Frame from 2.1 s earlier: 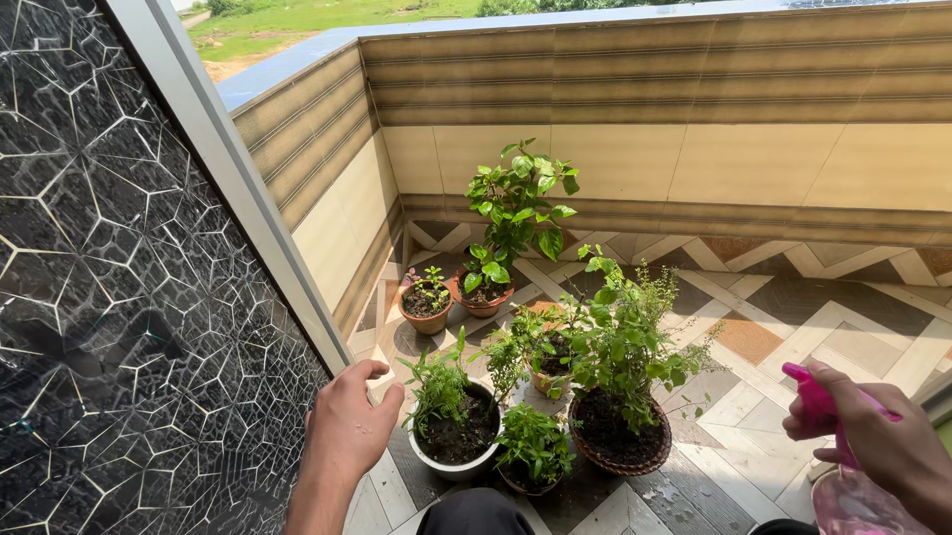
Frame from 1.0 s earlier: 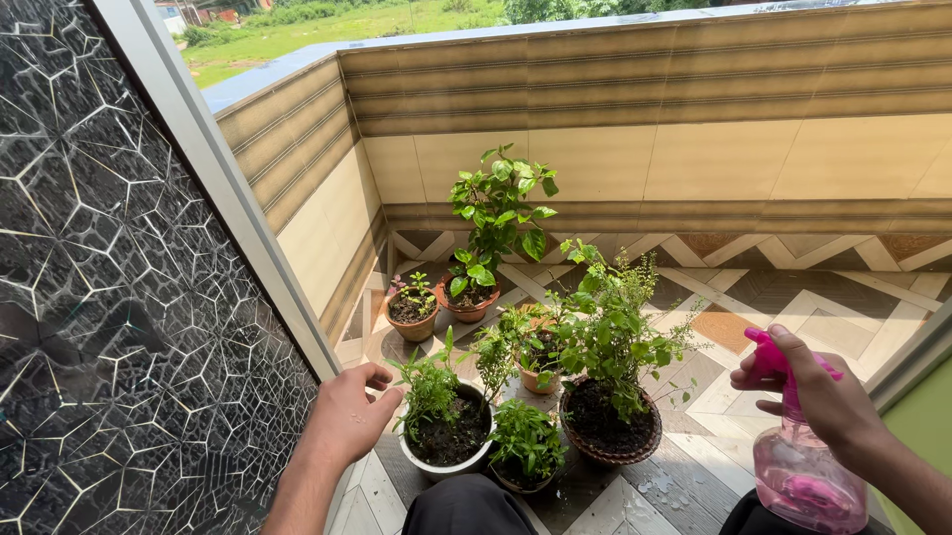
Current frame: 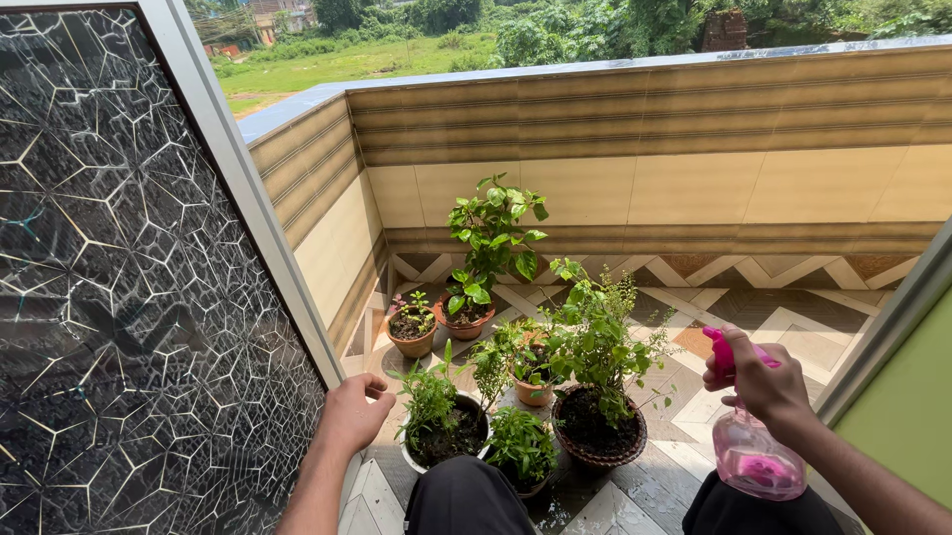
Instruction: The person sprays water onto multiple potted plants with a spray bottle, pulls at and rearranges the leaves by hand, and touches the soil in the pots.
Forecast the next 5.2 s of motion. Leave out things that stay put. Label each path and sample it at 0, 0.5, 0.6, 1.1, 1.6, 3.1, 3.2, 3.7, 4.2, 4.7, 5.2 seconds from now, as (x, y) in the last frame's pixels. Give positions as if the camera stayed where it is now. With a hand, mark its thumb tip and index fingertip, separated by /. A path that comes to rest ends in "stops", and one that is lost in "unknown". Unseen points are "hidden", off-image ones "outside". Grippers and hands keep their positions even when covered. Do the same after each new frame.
pink spray bottle: (751, 431) (761, 436) (758, 433) (753, 430) (751, 436) (722, 463) (723, 461) (649, 456) (685, 439) (687, 423) (678, 430)
left hand: (388, 398)/(380, 388) (389, 398)/(382, 388) (389, 397)/(382, 386) (386, 399)/(381, 388) (388, 399)/(381, 388) (388, 402)/(382, 390) (389, 402)/(385, 391) (461, 428)/(457, 424) (467, 398)/(463, 400) (484, 386)/(479, 389) (491, 381)/(488, 384)
right hand: (728, 329)/(711, 366) (731, 336)/(729, 371) (720, 339)/(724, 375) (720, 341)/(719, 371) (702, 348)/(709, 380) (657, 363)/(674, 408) (661, 361)/(670, 405) (660, 379)/(631, 413) (683, 361)/(658, 387) (672, 347)/(656, 379) (660, 356)/(645, 389)

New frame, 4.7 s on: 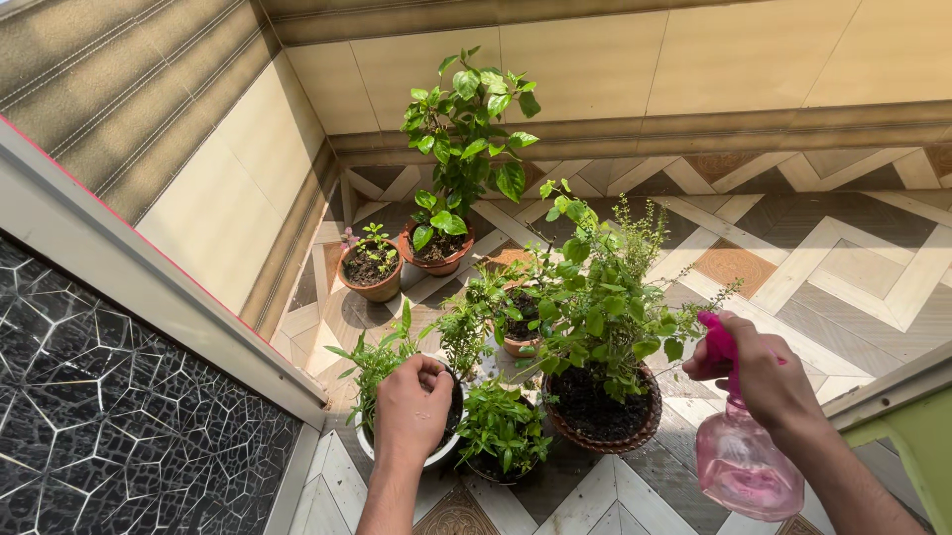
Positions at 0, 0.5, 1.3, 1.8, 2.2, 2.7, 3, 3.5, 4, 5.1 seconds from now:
pink spray bottle: (742, 431) (723, 435) (714, 448) (689, 435) (693, 430) (695, 426) (696, 427) (693, 428) stops
left hand: (442, 374)/(437, 375) (453, 367)/(449, 368) (458, 382)/(455, 380) (464, 379)/(460, 381) (465, 380)/(464, 386) stops
right hand: (727, 316)/(694, 358) (705, 325)/(677, 369) (708, 329)/(675, 380) (685, 329)/(662, 379) (698, 327)/(667, 369) (704, 324)/(674, 367) (702, 327)/(667, 366) (694, 326)/(667, 370) (684, 335)/(663, 381) (682, 336)/(659, 379)

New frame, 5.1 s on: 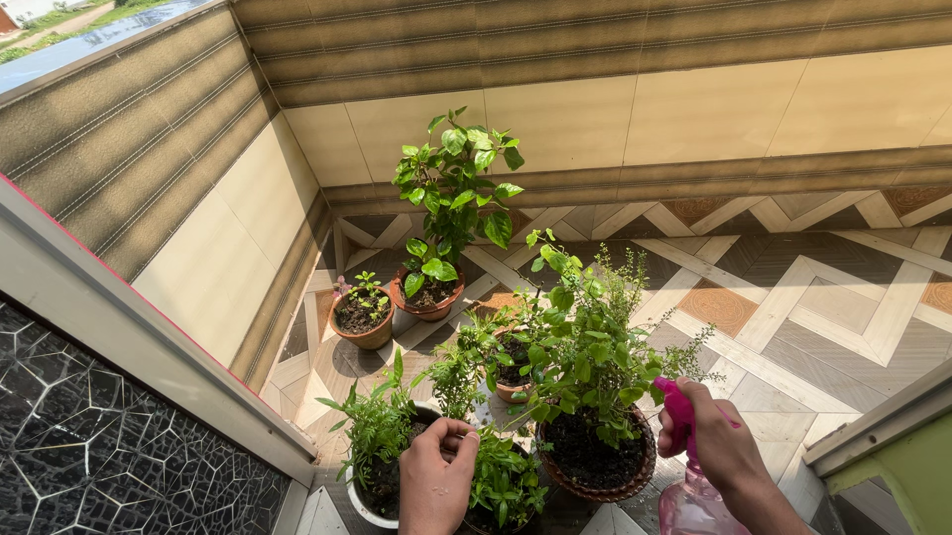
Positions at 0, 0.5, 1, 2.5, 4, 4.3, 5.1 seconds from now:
pink spray bottle: (695, 484) (694, 481) (698, 478) (719, 480) (719, 460) (685, 472) (643, 481)
left hand: (471, 433)/(470, 440) (473, 436)/(471, 442) (474, 437)/(472, 442) (447, 432)/(447, 438) (426, 432)/(426, 436) stops
right hand: (682, 383)/(663, 429) (690, 375)/(663, 423) (699, 372)/(668, 415) (725, 364)/(699, 404) (738, 365)/(698, 396) (691, 377)/(656, 417) (553, 479)/(559, 521)

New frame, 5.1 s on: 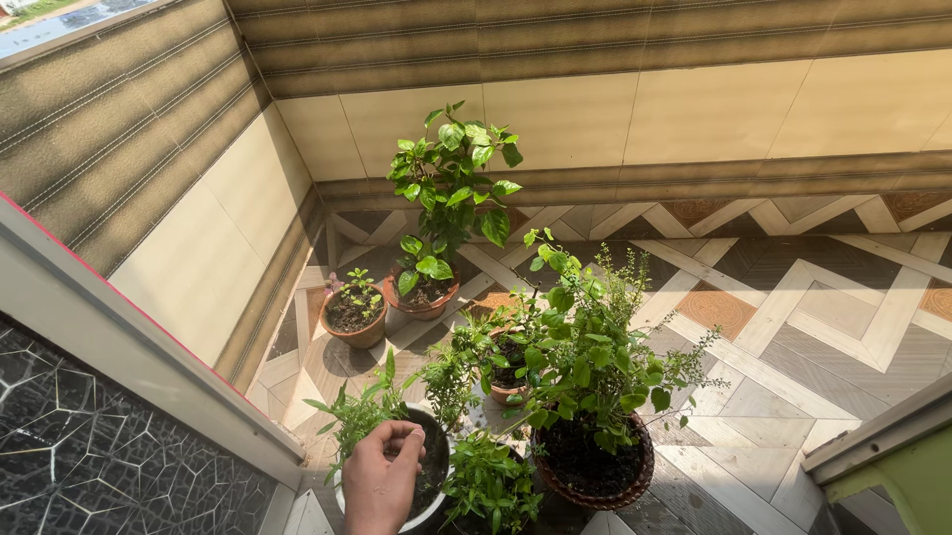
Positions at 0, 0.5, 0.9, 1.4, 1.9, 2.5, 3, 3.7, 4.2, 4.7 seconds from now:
pink spray bottle: (636, 482) (609, 488) (663, 469) (655, 476) (655, 480) (609, 488) (592, 498) (580, 500) (602, 489) (617, 487)
right hand: (544, 479)/(551, 521) (582, 432)/(578, 470) (644, 385)/(634, 396) (619, 403)/(626, 420) (611, 404)/(636, 446) (564, 462)/(580, 455) (546, 489)/(552, 467) (529, 491)/(557, 516) (561, 431)/(572, 461) (592, 411)/(604, 461)

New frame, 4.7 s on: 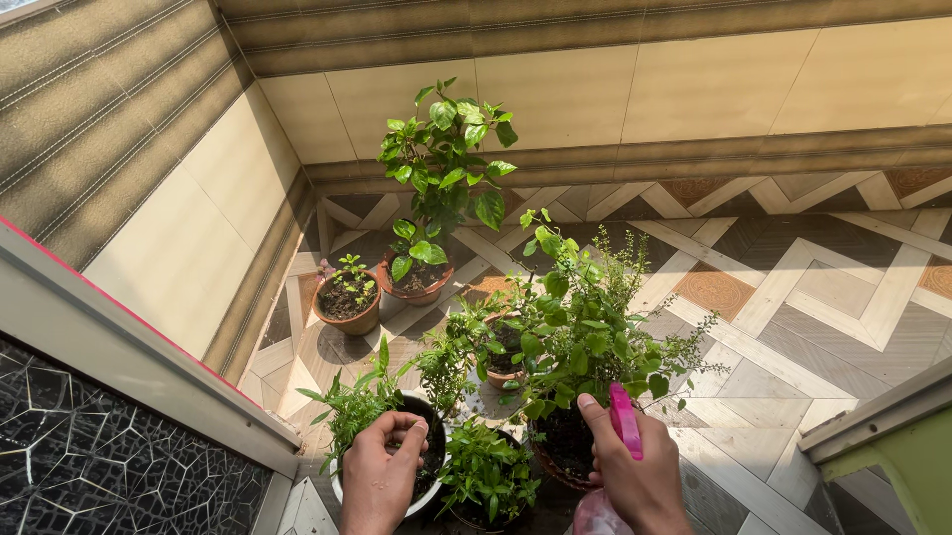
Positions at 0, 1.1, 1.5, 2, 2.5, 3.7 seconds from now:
pink spray bottle: (613, 476) (610, 488) (609, 484) (610, 485) (620, 490) (678, 453)
right hand: (589, 400)/(600, 450) (594, 414)/(595, 466) (597, 410)/(591, 461) (611, 405)/(595, 449) (674, 413)/(621, 424) (671, 350)/(643, 371)

